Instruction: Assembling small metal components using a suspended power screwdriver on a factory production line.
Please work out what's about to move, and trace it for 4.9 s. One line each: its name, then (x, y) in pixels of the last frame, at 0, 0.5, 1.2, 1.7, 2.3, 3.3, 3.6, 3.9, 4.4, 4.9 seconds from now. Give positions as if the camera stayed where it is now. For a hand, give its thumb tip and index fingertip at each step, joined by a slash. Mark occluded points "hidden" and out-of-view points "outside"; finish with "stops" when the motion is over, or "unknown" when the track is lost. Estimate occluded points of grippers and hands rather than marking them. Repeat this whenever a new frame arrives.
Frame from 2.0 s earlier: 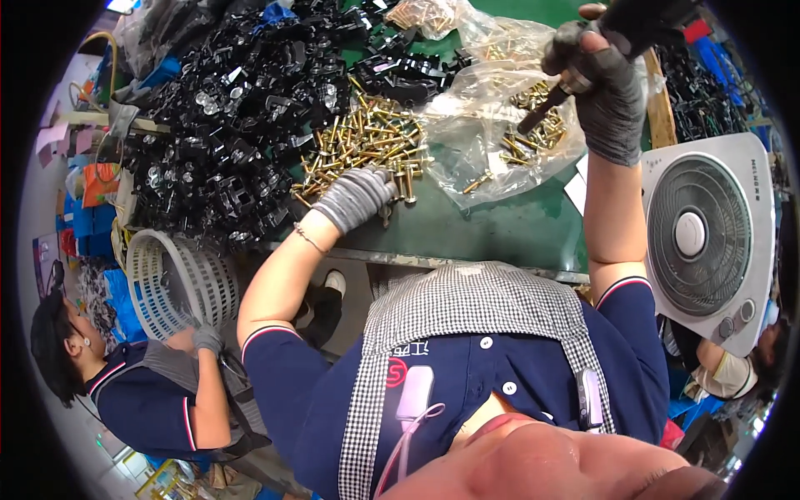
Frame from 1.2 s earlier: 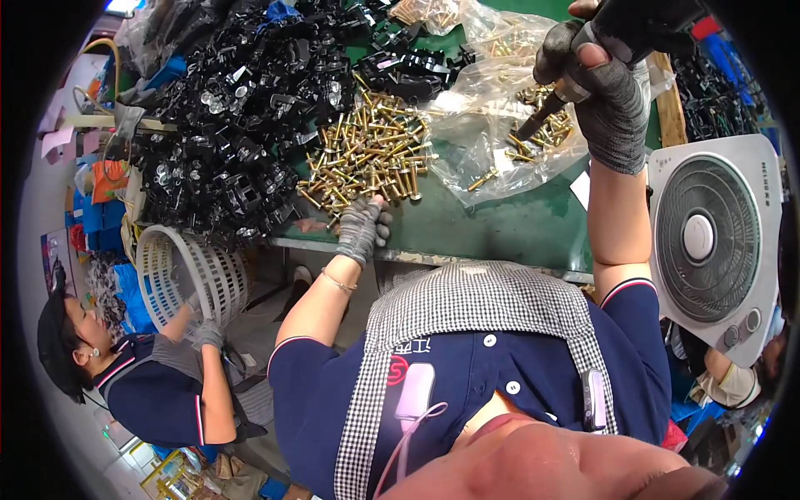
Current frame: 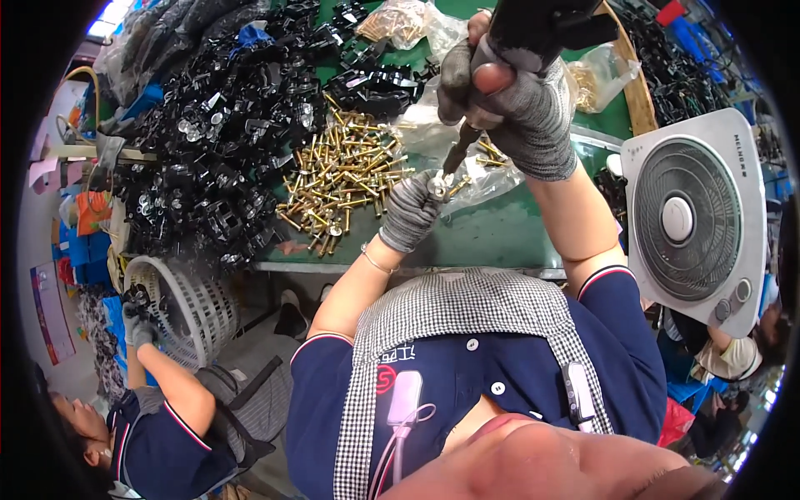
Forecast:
black power screwdriver: (512, 60) (542, 54) (525, 54) (523, 57) (587, 47) stops
small bunch of brass bolts: (440, 186) (455, 170) (450, 169) (455, 165) (423, 163) hidden hidden hidden hidden hidden
clear plastic bag of bolts: (469, 150) (469, 150) (469, 150) (469, 150) (493, 123) (485, 125) (478, 126) (481, 125) (475, 129) (475, 129)
left hand: (448, 182)/(445, 178) (464, 165)/(466, 168) (452, 166)/(446, 172) (462, 167)/(457, 171) (431, 173)/(425, 157) (462, 199)/(458, 184) (466, 203)/(464, 188) (445, 195)/(441, 183) (387, 204)/(386, 214) (401, 218)/(412, 221)
right hand: (471, 91)/(474, 54) (537, 113)/(512, 55) (493, 65)/(488, 57) (497, 64)/(488, 53) (474, 174)/(479, 168) (478, 188)/(472, 168) (480, 188)/(474, 167) (480, 179)/(475, 167) (397, 195)/(414, 190) (409, 223)/(414, 218)

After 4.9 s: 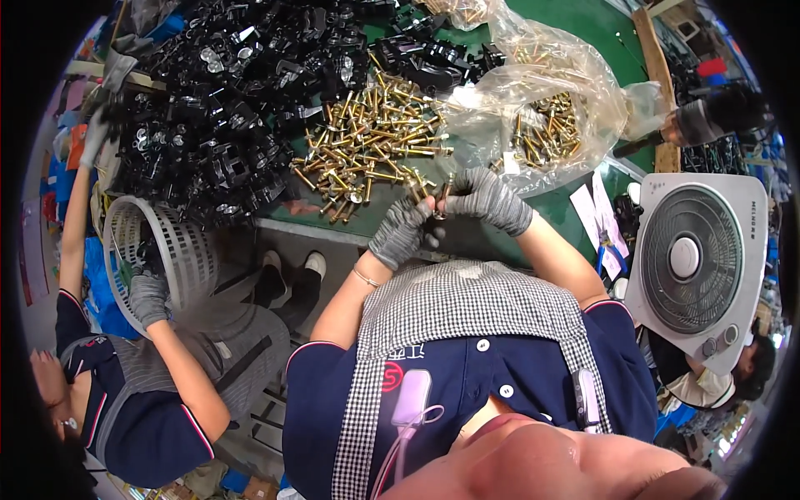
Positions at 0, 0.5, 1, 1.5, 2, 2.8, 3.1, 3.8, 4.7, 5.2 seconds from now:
black power screwdriver: (710, 119) (710, 119) (710, 119) (710, 119) (710, 119) (710, 119) (710, 119) (632, 91) (597, 71) (617, 70)
bunch of brass bolts with washers: (419, 191) (396, 211) (375, 220) (387, 202) (387, 207) (376, 203) (454, 196) (482, 173) (487, 157) (490, 160)
left hand: (431, 199)/(439, 203) (406, 224)/(420, 229) (392, 225)/(410, 234) (411, 208)/(410, 192) (406, 216)/(406, 204) (405, 200)/(410, 195) (472, 202)/(470, 187) (493, 182)/(493, 169) (510, 157)/(504, 145) (507, 161)/(504, 151)
right hand: (441, 206)/(443, 201) (409, 171)/(417, 160) (388, 152)/(386, 146) (421, 197)/(417, 181) (421, 209)/(412, 195) (442, 183)/(443, 172) (491, 189)/(492, 178) (660, 139)/(619, 49) (629, 85)/(600, 39) (666, 68)/(631, 58)

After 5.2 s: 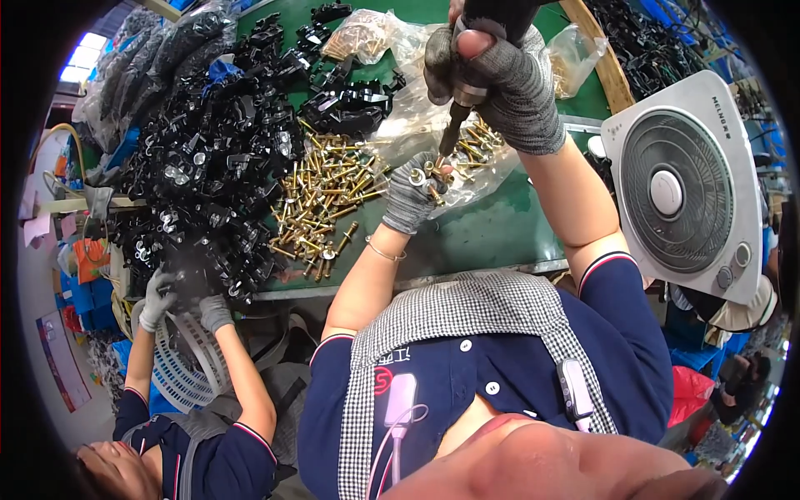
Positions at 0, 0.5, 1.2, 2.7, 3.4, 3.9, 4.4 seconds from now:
black power screwdriver: (484, 44) (493, 50) (493, 39) (486, 41) (475, 48) (476, 43) (467, 57)
left hand: (447, 173)/(441, 165) (450, 173)/(440, 169) (457, 154)/(436, 153) (458, 171)/(454, 167) (451, 170)/(438, 166) (456, 158)/(441, 158) (462, 168)/(451, 171)
right hand: (465, 24)/(453, 34) (476, 36)/(456, 46) (464, 26)/(455, 43) (457, 57)/(446, 58) (433, 41)/(433, 57) (436, 30)/(431, 42) (421, 46)/(426, 65)

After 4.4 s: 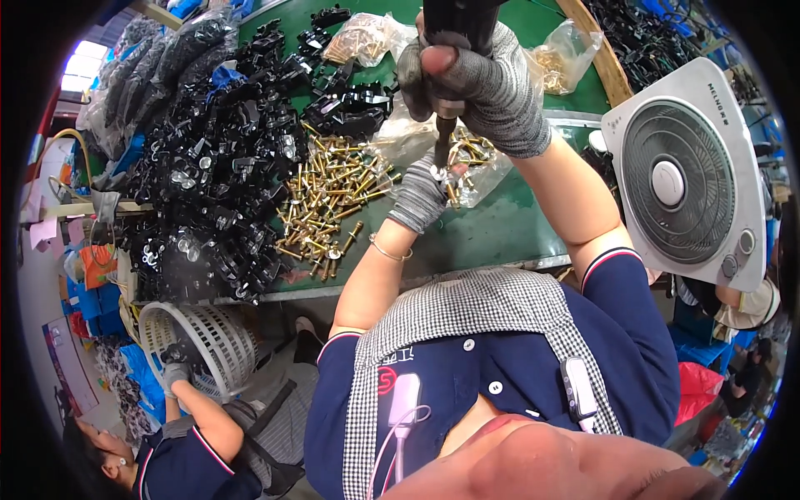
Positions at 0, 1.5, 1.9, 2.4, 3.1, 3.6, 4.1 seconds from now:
black power screwdriver: (456, 50) (462, 57) (470, 49) (477, 26) (478, 29) (472, 35) (462, 43)
bunch of brass bolts with washers: (441, 176) (431, 151) (432, 152) (426, 154) (417, 151) (420, 151) (422, 157)
left hand: (464, 164)/(453, 168) (447, 143)/(446, 159) (451, 143)/(448, 160) (439, 149)/(437, 151) (433, 144)/(433, 141) (433, 145)/(437, 148) (436, 147)/(420, 158)
right hand: (414, 42)/(421, 61) (426, 63)/(426, 65) (433, 55)/(432, 58) (448, 15)/(456, 16) (444, 16)/(452, 23) (436, 22)/(445, 30) (416, 49)/(424, 45)

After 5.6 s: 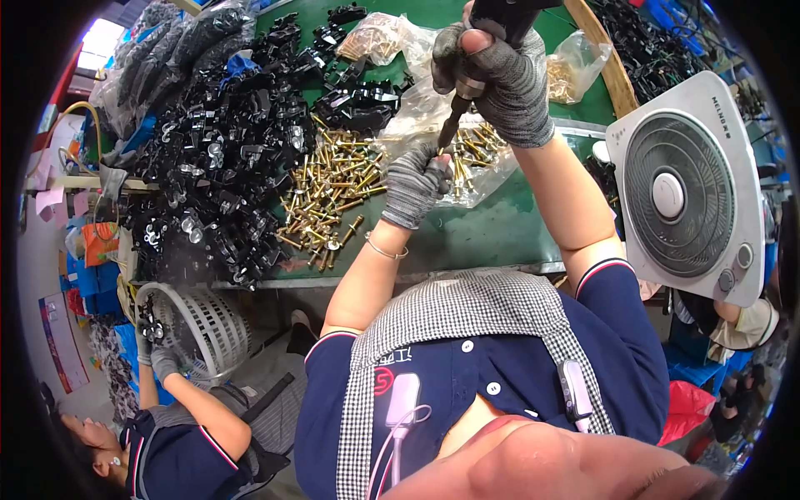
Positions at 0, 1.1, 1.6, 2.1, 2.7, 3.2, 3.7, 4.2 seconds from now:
black power screwdriver: (489, 40) (457, 67) stops
bunch of brass bolts with washers: hidden (331, 278) (318, 272) (359, 272) (343, 281) (349, 277) (344, 267) (352, 264)
left hand: (447, 154)/(448, 154) (335, 273)/(331, 273) (327, 268)/(322, 262) (383, 271)/(388, 279) (360, 273)/(369, 284) (365, 269)/(374, 277) (359, 259)/(367, 253) (379, 271)/(381, 248)
right hand: (468, 30)/(460, 37) (371, 222)/(361, 216) (356, 237)/(347, 235) (325, 257)/(323, 247) (343, 229)/(336, 223) (342, 249)/(335, 245) (373, 226)/(370, 221) (361, 258)/(352, 249)

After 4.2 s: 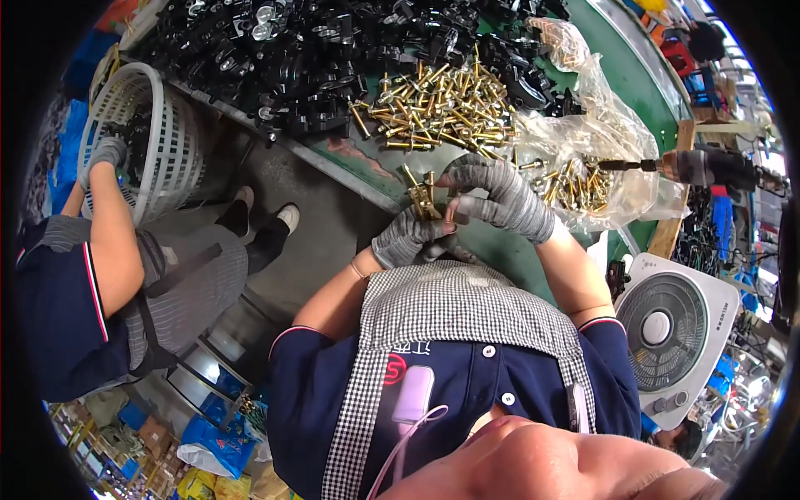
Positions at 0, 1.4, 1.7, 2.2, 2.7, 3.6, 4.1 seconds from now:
bunch of brass bolts with washers: (421, 196) (368, 211) (412, 192) (447, 182) (497, 193) (526, 176) (526, 175)
left hand: (451, 225)/(458, 204) (397, 218)/(401, 215) (440, 210)/(431, 201) (479, 201)/(470, 185) (513, 219)/(515, 211) (539, 191)/(531, 185) (542, 193)/(532, 189)
right hand: (457, 203)/(448, 186) (432, 174)/(434, 162) (479, 186)/(478, 174) (520, 206)/(519, 186) (534, 210)/(525, 187) (678, 171)/(666, 125) (688, 171)/(676, 135)

